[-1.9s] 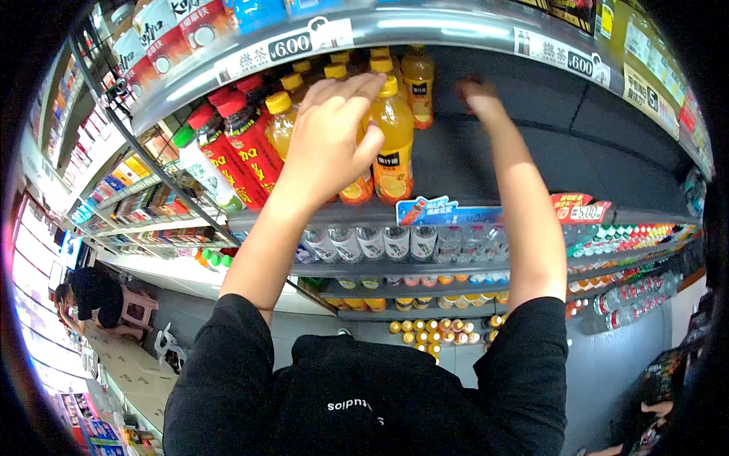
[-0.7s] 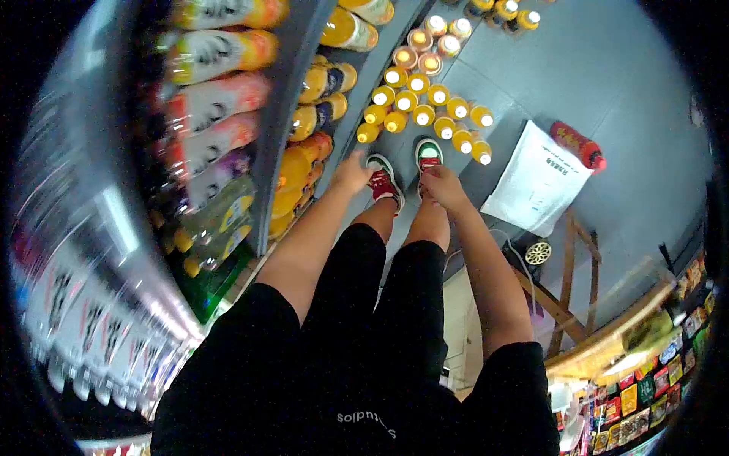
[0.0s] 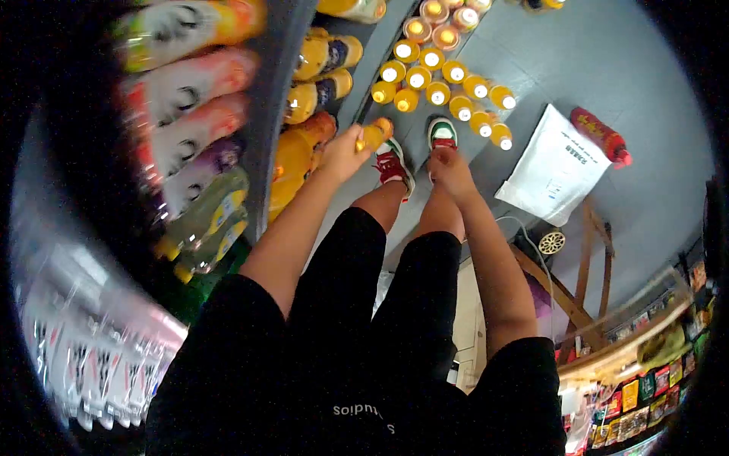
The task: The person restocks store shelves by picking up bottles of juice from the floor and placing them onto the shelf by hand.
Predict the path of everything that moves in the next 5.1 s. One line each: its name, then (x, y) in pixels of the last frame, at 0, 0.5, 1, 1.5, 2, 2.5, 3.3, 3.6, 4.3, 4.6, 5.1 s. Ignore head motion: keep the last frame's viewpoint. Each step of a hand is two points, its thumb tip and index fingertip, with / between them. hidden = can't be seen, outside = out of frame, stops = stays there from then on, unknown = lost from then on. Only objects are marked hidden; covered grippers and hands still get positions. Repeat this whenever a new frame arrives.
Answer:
orange juice bottle with yellow cap: (375, 135) outside hidden hidden hidden hidden hidden hidden hidden hidden hidden
left hand: (370, 148)/(358, 138) outside unknown
right hand: (429, 161)/(431, 155) outside unknown

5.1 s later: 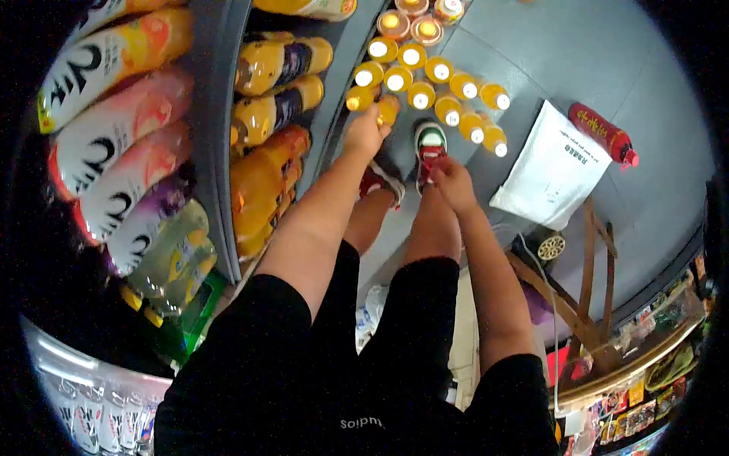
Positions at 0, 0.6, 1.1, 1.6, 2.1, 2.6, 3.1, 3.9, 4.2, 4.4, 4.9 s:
right hand: (431, 170)/(432, 163) outside unknown

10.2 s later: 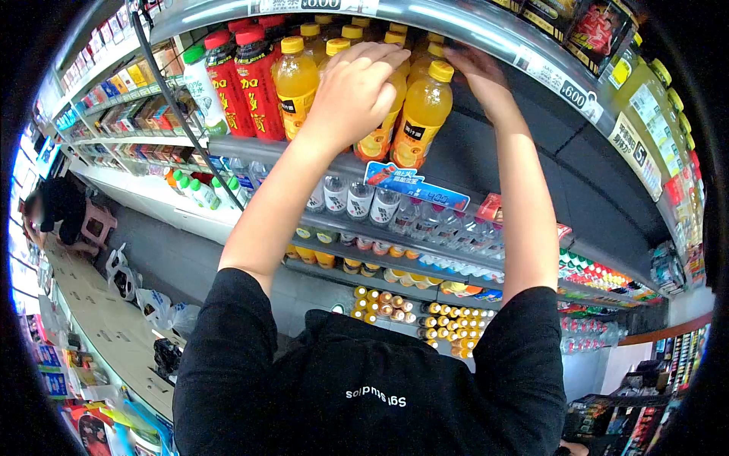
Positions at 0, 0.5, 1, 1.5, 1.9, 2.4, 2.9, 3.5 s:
right hand: (444, 55)/(447, 43) (423, 51)/(430, 45) (425, 54)/(435, 42) (442, 19)/(444, 16) (444, 19)/(446, 16) (472, 2)/(470, 2) stops

